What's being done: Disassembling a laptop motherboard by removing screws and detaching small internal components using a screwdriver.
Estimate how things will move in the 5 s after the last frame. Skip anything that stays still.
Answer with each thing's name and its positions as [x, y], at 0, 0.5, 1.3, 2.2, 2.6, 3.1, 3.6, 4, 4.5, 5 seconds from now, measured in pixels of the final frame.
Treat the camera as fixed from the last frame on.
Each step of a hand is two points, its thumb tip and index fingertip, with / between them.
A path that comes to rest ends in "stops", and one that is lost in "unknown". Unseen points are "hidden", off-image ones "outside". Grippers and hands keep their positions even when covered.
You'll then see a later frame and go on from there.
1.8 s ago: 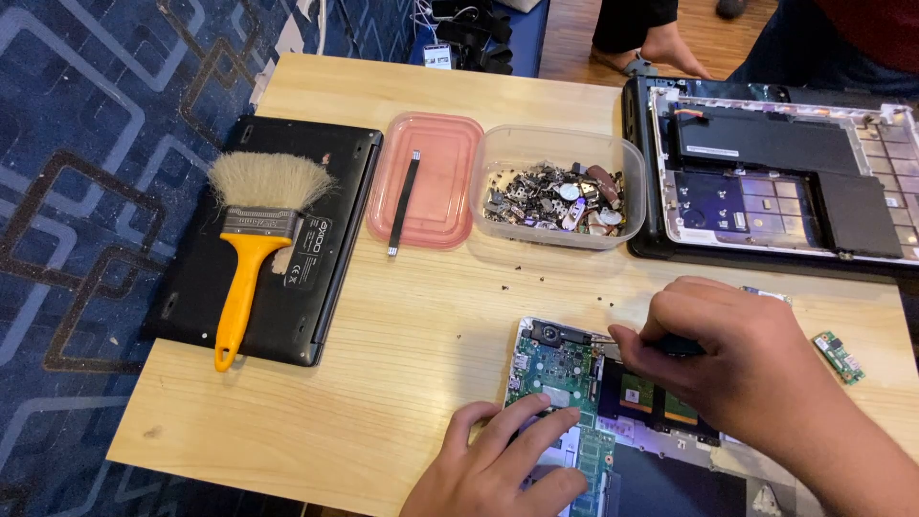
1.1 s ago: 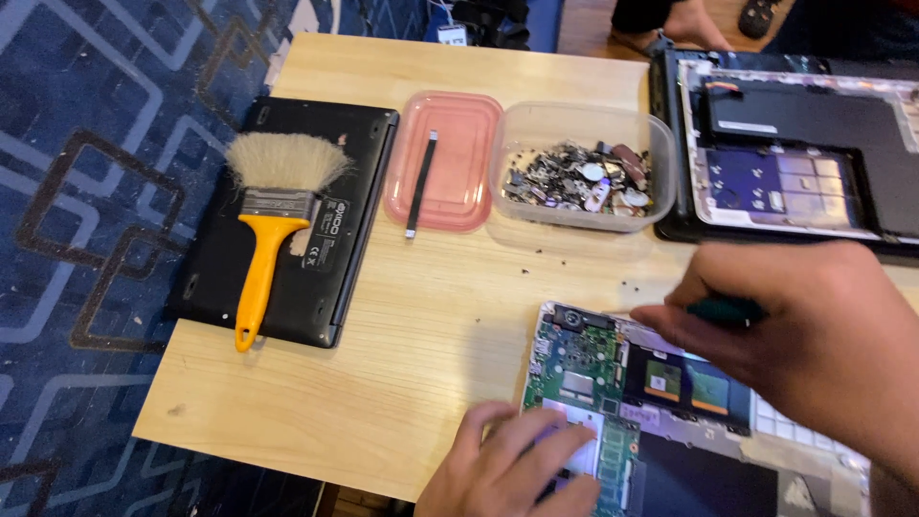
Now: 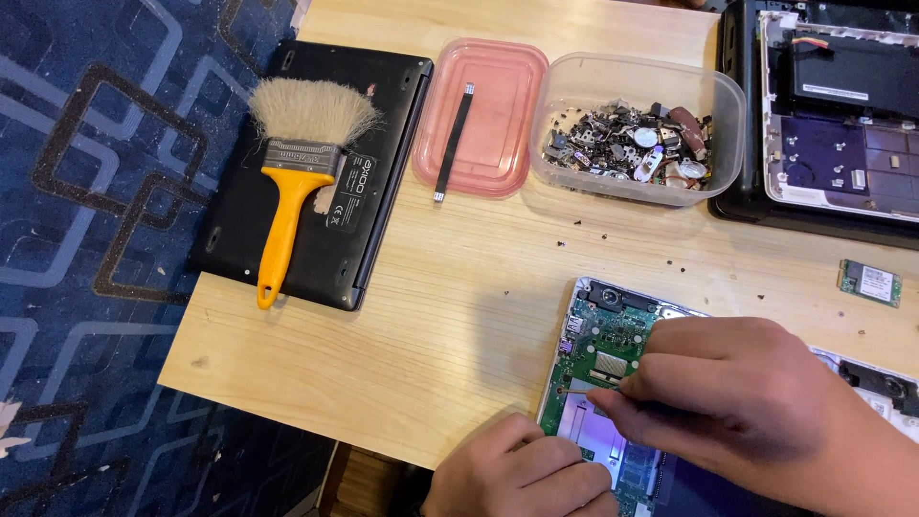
teal-handled screwdriver: [632, 396] hidden hidden hidden hidden hidden hidden hidden hidden outside
open white laptop chassis with green motherboard: [729, 442] [728, 454] [722, 511] outside [716, 505] [717, 493] [725, 497] [723, 497] [731, 508] [766, 502]
left hand: [604, 466]/[576, 504] [608, 483]/[594, 503] [510, 456]/[508, 417] outside/[548, 375] [577, 511]/[546, 363] [579, 515]/[550, 372] outside/[537, 404] outside/[549, 387] [580, 514]/[548, 379] [548, 427]/[553, 371]
right hand: [604, 413]/[672, 418] [590, 421]/[651, 424] [621, 411]/[609, 438] [565, 423]/[518, 429] [555, 391]/[564, 377] [599, 394]/[558, 425] [584, 406]/[537, 424] [528, 386]/[575, 389] [588, 439]/[556, 419] outside

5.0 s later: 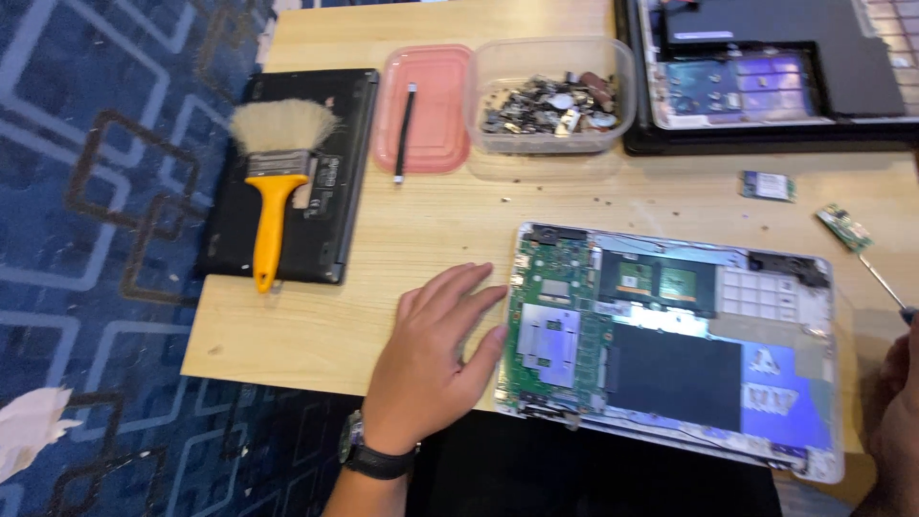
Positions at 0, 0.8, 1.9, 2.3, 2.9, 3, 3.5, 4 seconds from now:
teal-handled screwdriver: [905, 310] [911, 357] [914, 337] [907, 335] [896, 334] stops
open white laptop chassis with green motherboard: [672, 349] [696, 344] [680, 347] [678, 345] [676, 342] [679, 342] stops
left hand: [503, 332]/[506, 293] [530, 357]/[525, 296] [669, 441]/[665, 417] [660, 434]/[662, 427] [660, 431]/[687, 441] [665, 427]/[686, 441] [686, 444]/[676, 435] [746, 454]/[728, 462]
right hand: outside/[907, 343] [898, 321]/outside [885, 316]/[913, 334] [882, 319]/outside [878, 320]/[911, 334] stops

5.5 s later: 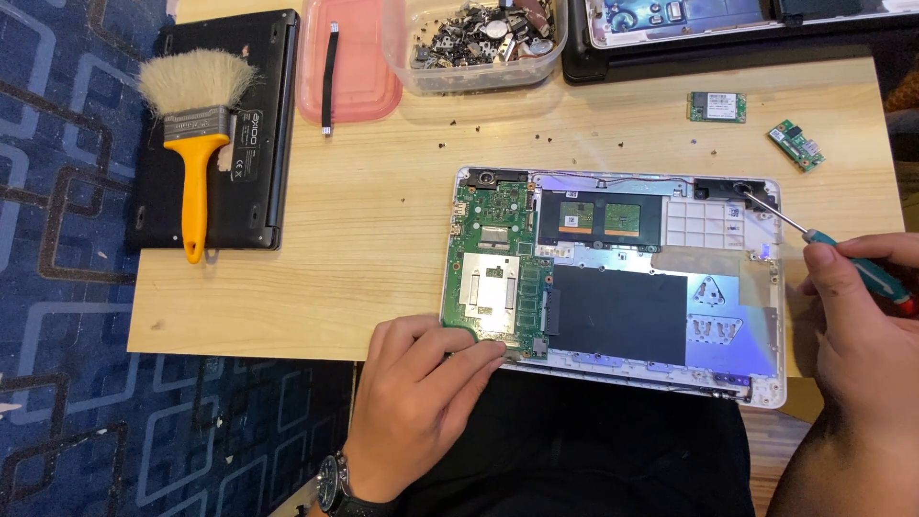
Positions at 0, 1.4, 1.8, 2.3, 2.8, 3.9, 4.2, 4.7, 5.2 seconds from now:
teal-handled screwdriver: [830, 246] [824, 248] [824, 248] [821, 249] [822, 252] [815, 248] [817, 248] [810, 248] [804, 248]
left hand: [497, 360]/[500, 347] [503, 344]/[497, 345] [497, 349]/[497, 349] [501, 347]/[500, 331] [502, 352]/[500, 347] [502, 340]/[499, 342] [502, 340]/[500, 339] [502, 333]/[497, 329] [505, 335]/[490, 331]
right hand: [819, 244]/[842, 248] [812, 245]/[833, 250] [811, 246]/[834, 251] [809, 248]/[830, 252] [811, 257]/[829, 257] [812, 257]/[822, 258] [812, 259]/[824, 260] [806, 257]/[822, 255] [803, 258]/[818, 253]

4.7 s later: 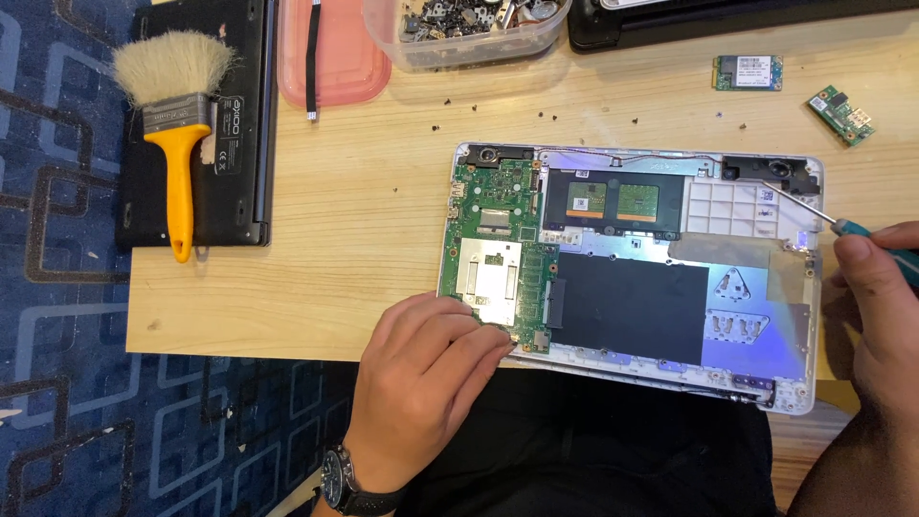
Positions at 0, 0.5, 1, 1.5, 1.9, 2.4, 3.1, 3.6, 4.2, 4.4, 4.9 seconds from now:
left hand: [505, 343]/[500, 339] [509, 344]/[492, 340] [504, 350]/[487, 339] [494, 349]/[483, 320] [493, 341]/[481, 336] [498, 350]/[503, 342] [505, 347]/[506, 341] [505, 347]/[511, 323] [541, 363]/[516, 324] [547, 371]/[520, 330] [577, 381]/[522, 313]
right hand: [850, 245]/[870, 242] [847, 246]/[864, 239] [840, 243]/[858, 238] [840, 241]/[858, 236] [844, 245]/[858, 238] [845, 246]/[860, 241] [839, 243]/[859, 238] [834, 241]/[857, 238] stops

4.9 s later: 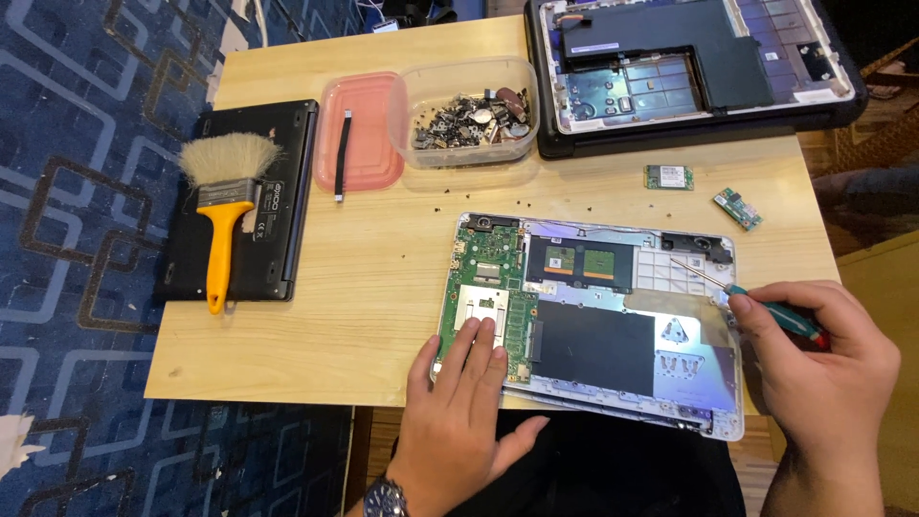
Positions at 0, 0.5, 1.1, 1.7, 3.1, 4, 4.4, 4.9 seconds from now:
left hand: [551, 414]/[504, 353] [521, 407]/[510, 358] [507, 390]/[511, 340] [499, 375]/[493, 324] [543, 378]/[491, 292] [522, 379]/[437, 271] [478, 344]/[452, 292] [492, 327]/[449, 275]

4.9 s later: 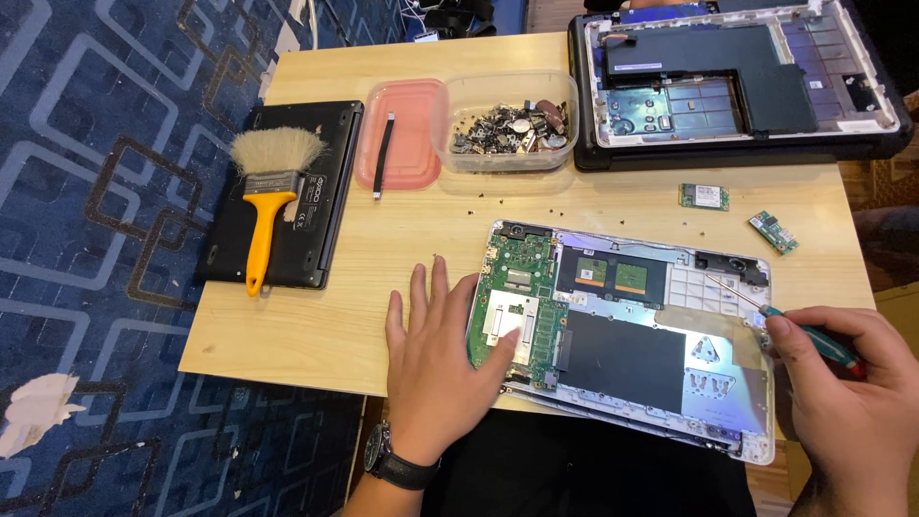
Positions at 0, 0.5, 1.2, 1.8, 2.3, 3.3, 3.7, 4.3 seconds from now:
teal-handled screwdriver: [781, 319] [807, 326] [548, 317] [524, 310] [523, 314] hidden hidden hidden
open white laptop chassis with green motherboard: [623, 337] [635, 351] [615, 339] [603, 335] [599, 334] [604, 344] stops
left hand: [516, 330]/[476, 276] [560, 452]/[491, 292] [471, 372]/[452, 351] [454, 357]/[445, 339] [452, 350]/[442, 342] [435, 330]/[445, 295] [461, 363]/[454, 310] [457, 364]/[458, 288]
right hand: [775, 320]/[790, 319] [808, 317]/[844, 321] [528, 319]/[530, 320] [494, 317]/[504, 314] [498, 320]/[509, 320] [452, 307]/[501, 302] [441, 325]/[500, 316] [512, 331]/[482, 320]

